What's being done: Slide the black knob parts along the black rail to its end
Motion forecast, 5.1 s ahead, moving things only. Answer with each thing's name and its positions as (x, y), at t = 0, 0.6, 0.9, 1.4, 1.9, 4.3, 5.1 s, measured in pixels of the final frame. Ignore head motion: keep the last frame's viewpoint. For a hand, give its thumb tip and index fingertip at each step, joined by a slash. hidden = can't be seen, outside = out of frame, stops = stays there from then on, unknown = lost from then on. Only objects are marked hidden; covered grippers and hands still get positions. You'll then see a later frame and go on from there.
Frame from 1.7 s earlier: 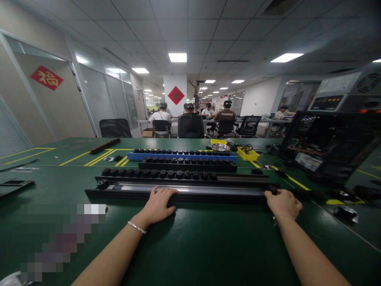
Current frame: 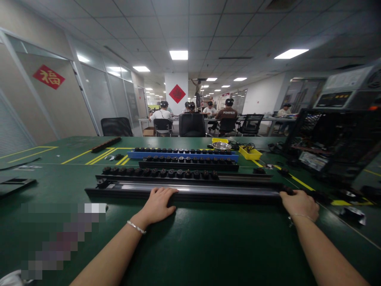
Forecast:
black round knob: (289, 191) (292, 193) (295, 193) (298, 194) (305, 195) hidden hidden
black round knob: (102, 183) (102, 183) (102, 183) (102, 183) (102, 183) hidden (112, 183)
right hand: (282, 189)/(291, 193) (284, 190)/(293, 193) (287, 189)/(295, 193) (290, 191)/(298, 193) (297, 192)/(306, 195) (221, 198)/(218, 188) (220, 197)/(220, 192)

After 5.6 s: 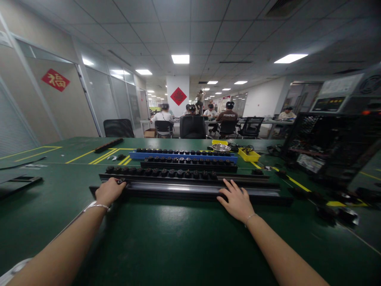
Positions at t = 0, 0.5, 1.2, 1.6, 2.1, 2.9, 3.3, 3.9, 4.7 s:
black round knob: (120, 182) (120, 182) (125, 183) (127, 183) (132, 183) (135, 184) (137, 183) (141, 183) (145, 184)
left hand: (126, 182)/(119, 182) (126, 182)/(119, 183) (131, 182)/(124, 183) (131, 182)/(125, 183) (135, 182)/(128, 183) (138, 182)/(132, 183) (141, 183)/(134, 183) (145, 183)/(138, 184) (149, 183)/(142, 184)

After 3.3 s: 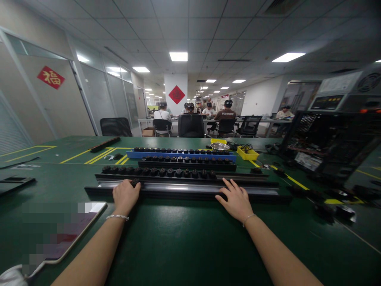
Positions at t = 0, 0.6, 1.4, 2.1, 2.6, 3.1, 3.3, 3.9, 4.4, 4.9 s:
black round knob: (135, 184) (138, 183) (143, 184) (144, 183) (145, 183) (147, 184) (149, 184) (153, 184) (156, 184) (160, 184)
left hand: (138, 183)/(131, 183) (143, 183)/(136, 184) (147, 183)/(140, 184) (148, 183)/(142, 184) (150, 184)/(144, 184) (151, 184)/(145, 184) (152, 184)/(147, 184) (154, 185)/(151, 184) (156, 186)/(153, 184) (158, 187)/(155, 184)

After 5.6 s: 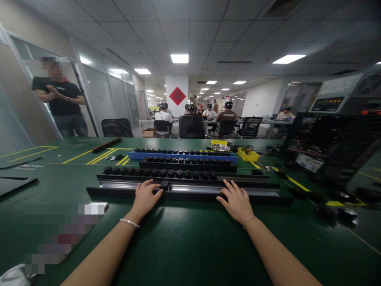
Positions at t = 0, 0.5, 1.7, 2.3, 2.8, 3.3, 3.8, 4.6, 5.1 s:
black round knob: (165, 185) (167, 185) (172, 186) (174, 186) (177, 186) (179, 187) (181, 186) (183, 187) (185, 186)
left hand: (161, 189)/(161, 187) (162, 191)/(163, 189) (166, 196)/(169, 189) (167, 198)/(170, 190) (167, 201)/(172, 191) (168, 204)/(174, 190) (169, 206)/(176, 191) stops
right hand: (217, 197)/(220, 194) (217, 196)/(220, 194) (217, 196)/(220, 194) (217, 196)/(220, 194) (218, 196)/(219, 192) (202, 202)/(196, 189) (195, 202)/(187, 191) stops

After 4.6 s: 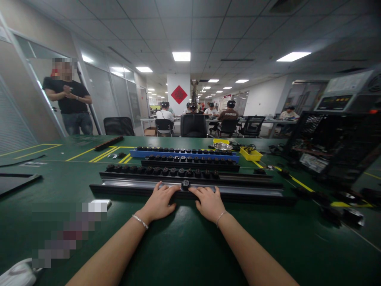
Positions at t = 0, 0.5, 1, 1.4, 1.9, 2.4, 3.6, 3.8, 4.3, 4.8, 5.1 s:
black round knob: (185, 185) (188, 185) (192, 185) (196, 185) (199, 185) (201, 185) (208, 186) (209, 186) (212, 186) (214, 186) (216, 186)
right hand: (197, 201)/(189, 189) (199, 200)/(191, 190) (202, 198)/(195, 190) (204, 196)/(198, 190) (206, 195)/(201, 191) (200, 188)/(205, 193) (206, 186)/(209, 187) (207, 186)/(210, 187) (209, 186)/(213, 185) (212, 186)/(215, 185) (214, 186)/(218, 185)

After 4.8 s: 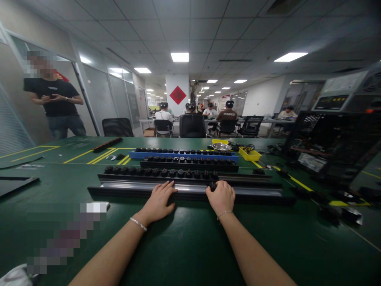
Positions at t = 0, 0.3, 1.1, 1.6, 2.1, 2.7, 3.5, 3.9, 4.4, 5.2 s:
black round knob: (213, 187) (215, 187) (218, 186) (220, 187) (224, 187) (227, 186) (229, 187) (232, 186) (234, 186) (239, 187)
right hand: (211, 187)/(215, 186) (213, 187)/(217, 186) (216, 187)/(221, 186) (217, 187)/(221, 187) (221, 188)/(225, 187) (225, 188)/(229, 186) (227, 188)/(232, 184) (229, 188)/(232, 183) (232, 188)/(234, 183) (236, 188)/(239, 184)

